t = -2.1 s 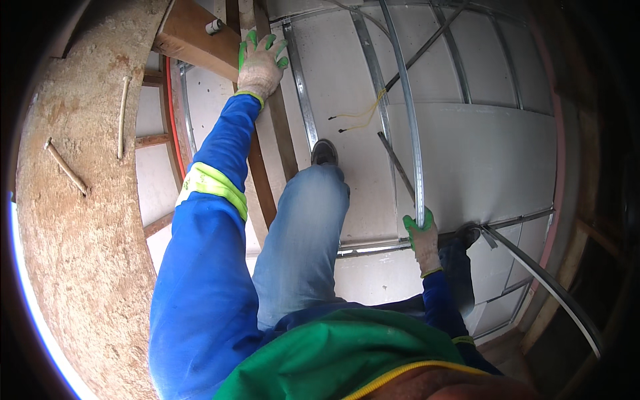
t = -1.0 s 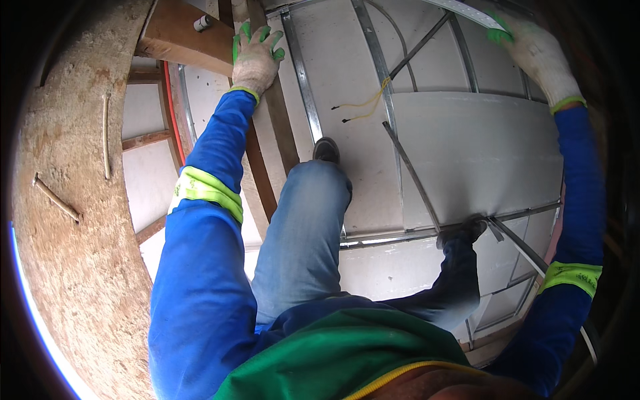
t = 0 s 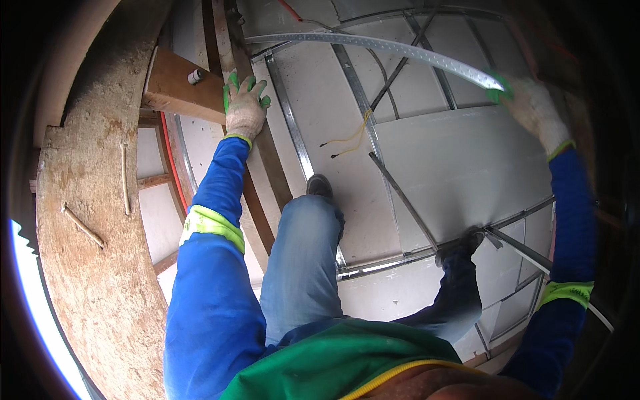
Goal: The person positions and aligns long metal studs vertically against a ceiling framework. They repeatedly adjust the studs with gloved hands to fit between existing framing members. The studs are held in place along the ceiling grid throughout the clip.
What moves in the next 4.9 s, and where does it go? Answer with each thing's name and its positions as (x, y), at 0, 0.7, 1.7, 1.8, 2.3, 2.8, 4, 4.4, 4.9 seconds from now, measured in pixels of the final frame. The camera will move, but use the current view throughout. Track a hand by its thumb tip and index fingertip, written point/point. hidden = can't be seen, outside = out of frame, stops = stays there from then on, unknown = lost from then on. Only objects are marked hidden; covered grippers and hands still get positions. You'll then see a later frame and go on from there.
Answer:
long metal stud: (368, 43) (383, 170) (379, 168) (379, 168) (389, 134) (381, 154) (340, 71) (352, 34) (341, 53)
left hand: (267, 99)/(263, 82) (264, 98)/(264, 81) (292, 102)/(278, 81) (340, 109)/(318, 90) (380, 96)/(378, 85) (378, 135)/(375, 123) (325, 54)/(319, 56) (326, 32)/(330, 33) (320, 38)/(326, 39)
right hand: (493, 100)/(493, 82) (406, 336)/(410, 336) (389, 313)/(395, 311) (389, 313)/(395, 310) (393, 290)/(399, 287) (392, 312)/(394, 312) (429, 126)/(427, 100) (469, 71)/(449, 48) (451, 108)/(437, 75)

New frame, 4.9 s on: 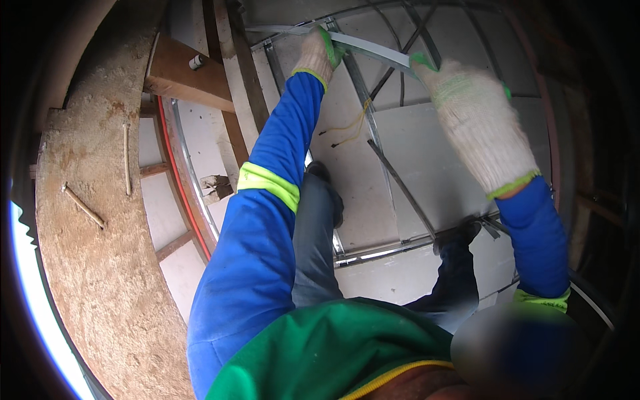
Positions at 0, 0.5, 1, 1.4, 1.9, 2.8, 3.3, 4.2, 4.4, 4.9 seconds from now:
long metal stud: (342, 40) (359, 89) (388, 79) (377, 64) (388, 81) (320, 65) (317, 31) (343, 38) (356, 25) (356, 13)
left hand: (320, 26)/(327, 27) (364, 82)/(345, 71) (396, 69)/(381, 65) (384, 53)/(377, 51) (385, 60)/(376, 56) (306, 44)/(301, 49) (295, 13)/(300, 18) (354, 22)/(335, 16) (364, 19)/(356, 16) outside
right hand: (451, 94)/(438, 62) (398, 199)/(410, 174) (395, 180)/(418, 156) (387, 164)/(410, 136) (429, 191)/(438, 157) (396, 123)/(384, 89) (404, 64)/(378, 34) (353, 103)/(376, 80) (358, 60)/(371, 48) (368, 45)/(372, 31)

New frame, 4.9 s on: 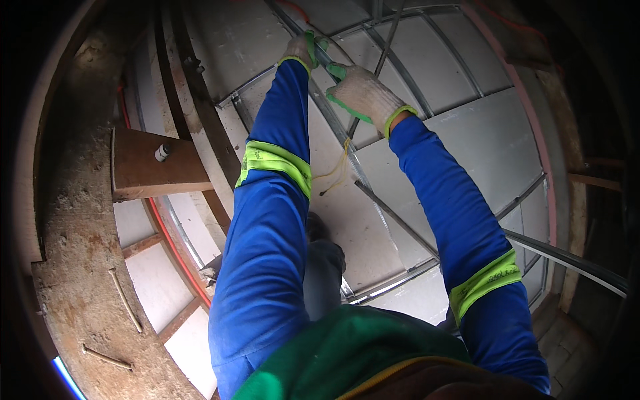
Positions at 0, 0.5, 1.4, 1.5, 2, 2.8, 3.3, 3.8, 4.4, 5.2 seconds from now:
long metal stud: (318, 54) (285, 77) (324, 39) (322, 26) (335, 40) (313, 42) (315, 41) (332, 100) (322, 85) (322, 83)
left hand: (310, 32)/(317, 35) (276, 57)/(279, 58) (315, 23)/(318, 24) (304, 10)/(309, 10) (324, 21)/(325, 25) (305, 27)/(310, 30) (309, 31)/(318, 34) (319, 71)/(323, 73) (315, 64)/(316, 66) (309, 60)/(312, 62)
right hand: (337, 93)/(338, 73) (322, 116)/(317, 95) (354, 71)/(354, 54) (353, 57)/(348, 40) (370, 66)/(366, 52) (341, 70)/(337, 54) (345, 73)/(338, 53) (382, 191)/(380, 160) (390, 162)/(383, 137) (394, 165)/(384, 135)

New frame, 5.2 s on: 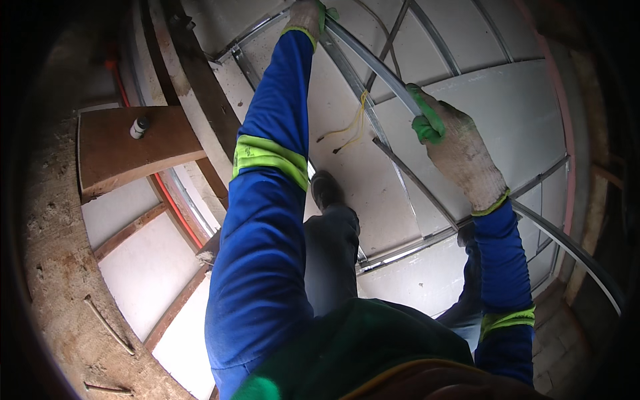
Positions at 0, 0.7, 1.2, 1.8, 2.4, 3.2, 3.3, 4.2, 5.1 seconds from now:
long metal stud: (335, 28) (343, 45) (349, 50) (331, 62) (318, 61) (337, 74) (326, 69) (322, 57) (306, 63)
loose drywall piece: (228, 15) (219, 8) (216, 0) (221, 10) (219, 11) (217, 9) (218, 11) (218, 16) (211, 15)
left hand: (319, 5)/(323, 8) (329, 17)/(328, 19) (340, 25)/(332, 27) (317, 33)/(315, 31) (316, 43)/(317, 40) (324, 46)/(320, 40) (318, 46)/(317, 41) (300, 22)/(296, 19) (279, 36)/(270, 34)
right hand: (425, 129)/(415, 91) (429, 157)/(414, 119) (438, 170)/(426, 130) (412, 164)/(406, 129) (388, 192)/(384, 159) (415, 199)/(411, 167) (398, 199)/(395, 168) (410, 171)/(393, 133) (422, 147)/(408, 121)

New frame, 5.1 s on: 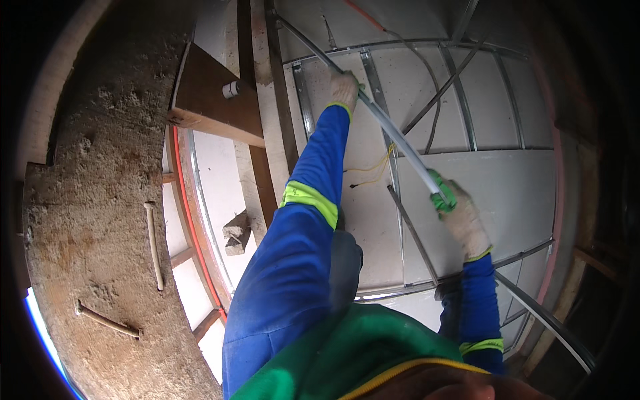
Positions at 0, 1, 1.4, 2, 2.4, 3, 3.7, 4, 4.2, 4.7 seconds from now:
long metal stud: (368, 103) (352, 85) (368, 98) (378, 145) (386, 167) (391, 152) (381, 146) (383, 145) (377, 141) (372, 127)
loose drywall piece: (302, 25) (303, 29) (305, 26) (307, 32) (312, 36) (311, 28) (301, 27) (296, 21) (295, 25) (299, 30)
left hand: (350, 71)/(341, 65) (344, 57)/(345, 56) (358, 67)/(356, 61) (366, 95)/(361, 88) (367, 101)/(362, 95) (382, 111)/(364, 97) (372, 101)/(365, 97) (375, 101)/(368, 101) (372, 99)/(366, 101) (368, 93)/(364, 94)
right hand: (439, 199)/(433, 176) (387, 202)/(388, 174) (394, 203)/(396, 183) (414, 295)/(415, 268) (427, 354)/(430, 319) (439, 297)/(440, 279) (422, 285)/(423, 261) (424, 273)/(424, 250) (419, 269)/(419, 246) (414, 252)/(415, 227)

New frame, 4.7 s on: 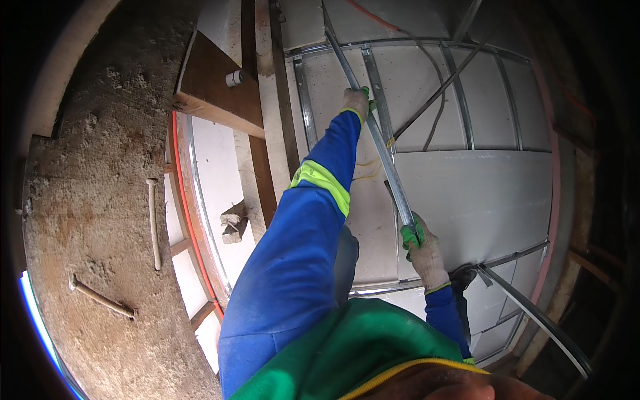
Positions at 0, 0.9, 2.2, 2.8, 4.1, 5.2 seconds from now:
long metal stud: (371, 122) (385, 188) (365, 114) (363, 95) (440, 138) (446, 149)
loose drywall piece: (302, 24) (323, 43) stops
left hand: (368, 89)/(364, 90) (375, 145)/(374, 143) (367, 116)/(365, 109) (365, 100)/(367, 95) (379, 81)/(384, 86) (437, 85)/(422, 79)
right hand: (410, 246)/(411, 222) (418, 337)/(433, 312) (379, 193)/(390, 175) (375, 179)/(389, 161) (549, 331)/(559, 285) (452, 312)/(456, 299)

